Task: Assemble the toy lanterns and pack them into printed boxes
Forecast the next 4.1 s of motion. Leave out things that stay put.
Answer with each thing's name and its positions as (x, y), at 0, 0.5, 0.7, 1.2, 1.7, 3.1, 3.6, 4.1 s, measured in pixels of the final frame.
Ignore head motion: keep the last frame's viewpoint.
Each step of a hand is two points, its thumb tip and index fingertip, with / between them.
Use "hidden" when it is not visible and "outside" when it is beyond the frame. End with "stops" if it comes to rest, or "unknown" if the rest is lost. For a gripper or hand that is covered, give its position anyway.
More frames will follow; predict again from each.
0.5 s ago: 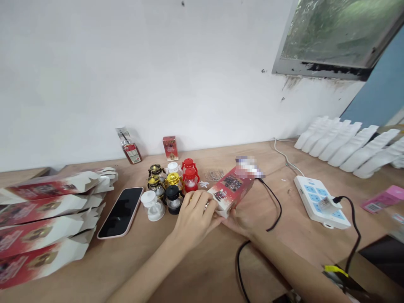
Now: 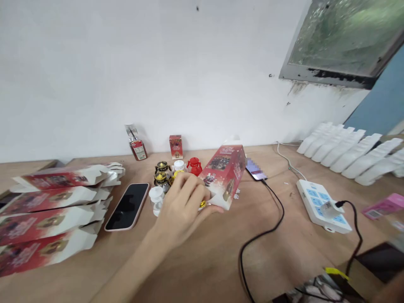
gold toy lantern: (202, 205) (202, 205) (202, 205) (202, 205) (202, 205) (198, 210) (199, 210) (192, 212)
red printed box with loose flaps: (224, 173) (232, 175) (221, 147) (221, 152) (228, 147) hidden hidden (18, 205)
left hand: (221, 204)/(209, 204) (217, 200)/(206, 198) (201, 183)/(191, 189) (197, 187)/(196, 188) (193, 181)/(196, 177) unknown

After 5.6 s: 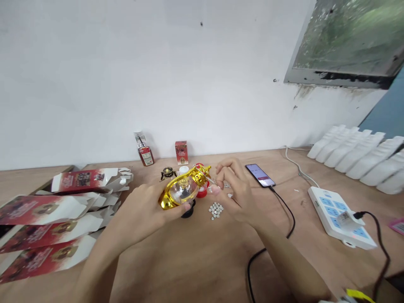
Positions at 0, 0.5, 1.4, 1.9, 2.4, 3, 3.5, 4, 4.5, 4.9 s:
gold toy lantern: (184, 188) (187, 190) (217, 199) (230, 227) (219, 224) (221, 224) (210, 212) (226, 203) stops
left hand: (188, 200)/(180, 194) (192, 206)/(185, 194) (222, 213)/(212, 206) (238, 240)/(231, 236) (228, 235)/(222, 232) (230, 238)/(225, 233) (219, 225)/(210, 214) (216, 220)/(207, 211) (214, 220)/(213, 220) (214, 221)/(210, 221)
right hand: (214, 185)/(219, 194) (221, 184)/(225, 195) (218, 172)/(217, 177) (238, 154)/(241, 153) (229, 169)/(224, 169) (223, 182)/(225, 179) (215, 232)/(214, 204) (223, 212)/(226, 201) stops

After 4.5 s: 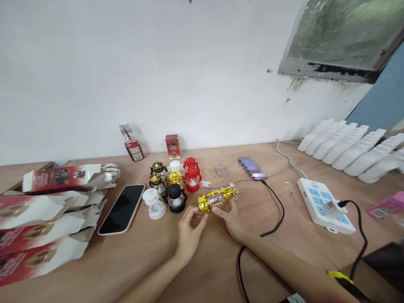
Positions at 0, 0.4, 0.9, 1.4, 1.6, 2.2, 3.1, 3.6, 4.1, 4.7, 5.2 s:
gold toy lantern: (217, 199) (216, 199) (216, 197) (215, 201) (213, 200) (216, 198) (216, 197) (249, 182) (238, 180) (219, 197) (223, 200)
left hand: (206, 215)/(205, 215) (206, 215)/(202, 216) (206, 215)/(208, 218) (205, 215)/(205, 221) (204, 217)/(204, 221) (209, 221)/(207, 226) (211, 221)/(208, 226) (210, 206)/(211, 211) (213, 185)/(213, 186) (206, 206)/(207, 209) (210, 210)/(209, 211)
right hand: (213, 209)/(219, 198) (213, 208)/(218, 195) (217, 203)/(217, 199) (216, 206)/(215, 197) (215, 206)/(214, 197) (219, 199)/(217, 196) (221, 196)/(218, 194) (245, 183)/(247, 178) (242, 181)/(239, 180) (221, 200)/(221, 195) (227, 200)/(220, 193)

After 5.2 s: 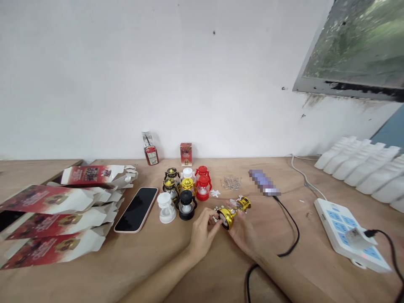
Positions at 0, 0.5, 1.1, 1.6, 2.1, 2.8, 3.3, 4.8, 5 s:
gold toy lantern: (234, 212) (235, 211) (236, 215) (257, 199) (264, 196) (232, 212) (232, 211) (234, 208) (239, 205)
small round white battery cover: hidden hidden hidden (231, 222) (242, 197) (248, 203) stops
left hand: (220, 221)/(219, 221) (228, 223)/(225, 231) (231, 230)/(224, 236) (234, 226)/(229, 231) (248, 202)/(245, 207) (224, 219)/(220, 221) (224, 219)/(220, 220) (223, 216)/(224, 213) (225, 219)/(223, 215)
right hand: (238, 212)/(231, 204) (236, 215)/(230, 198) (231, 222)/(232, 202) (254, 198)/(251, 190) (272, 190)/(264, 188) (234, 210)/(230, 207) (230, 211)/(227, 209) (232, 208)/(229, 204) (243, 201)/(237, 199)

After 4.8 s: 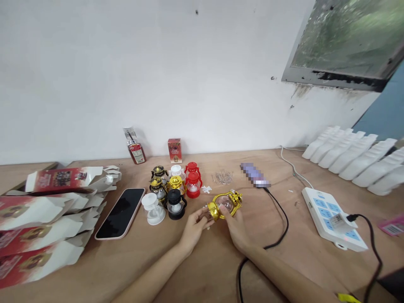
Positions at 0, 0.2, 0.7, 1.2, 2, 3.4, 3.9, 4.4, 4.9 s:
gold toy lantern: (224, 205) (230, 200) (230, 201) (239, 197) (235, 201) (195, 199) stops
left hand: (214, 214)/(215, 210) (215, 216)/(214, 212) (207, 215)/(213, 213) (220, 225)/(216, 201) (224, 212)/(230, 206) unknown
right hand: (222, 205)/(219, 201) (234, 196)/(227, 195) (236, 194)/(229, 195) (238, 195)/(236, 189) (229, 201)/(228, 193) (192, 209)/(199, 190) (201, 206)/(201, 199) (207, 207)/(205, 199) (207, 208)/(204, 201)

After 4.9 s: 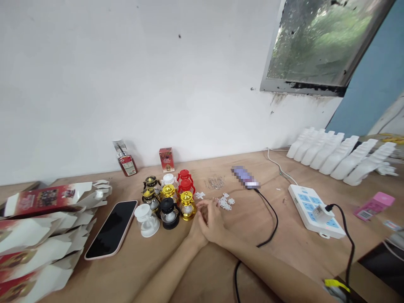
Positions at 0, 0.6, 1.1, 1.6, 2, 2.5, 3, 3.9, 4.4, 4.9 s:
red printed box with dark contents: (167, 159) (167, 159) (168, 160) (175, 139) (204, 222) (189, 254) (191, 255) (199, 253) (194, 262) (197, 266)
left hand: (216, 215)/(220, 200) (201, 244)/(207, 223) (197, 240)/(203, 220) (195, 239)/(202, 225) (180, 218)/(187, 200) (187, 261)/(190, 248) (188, 253)/(183, 251) (182, 232)/(194, 238) unknown
right hand: (201, 214)/(198, 207) (186, 164)/(182, 158) (168, 159)/(168, 150) (174, 142)/(179, 130) (200, 228)/(213, 193) (182, 301)/(190, 235) (182, 300)/(190, 237) (190, 301)/(192, 239) outside/(189, 241) outside/(192, 242)

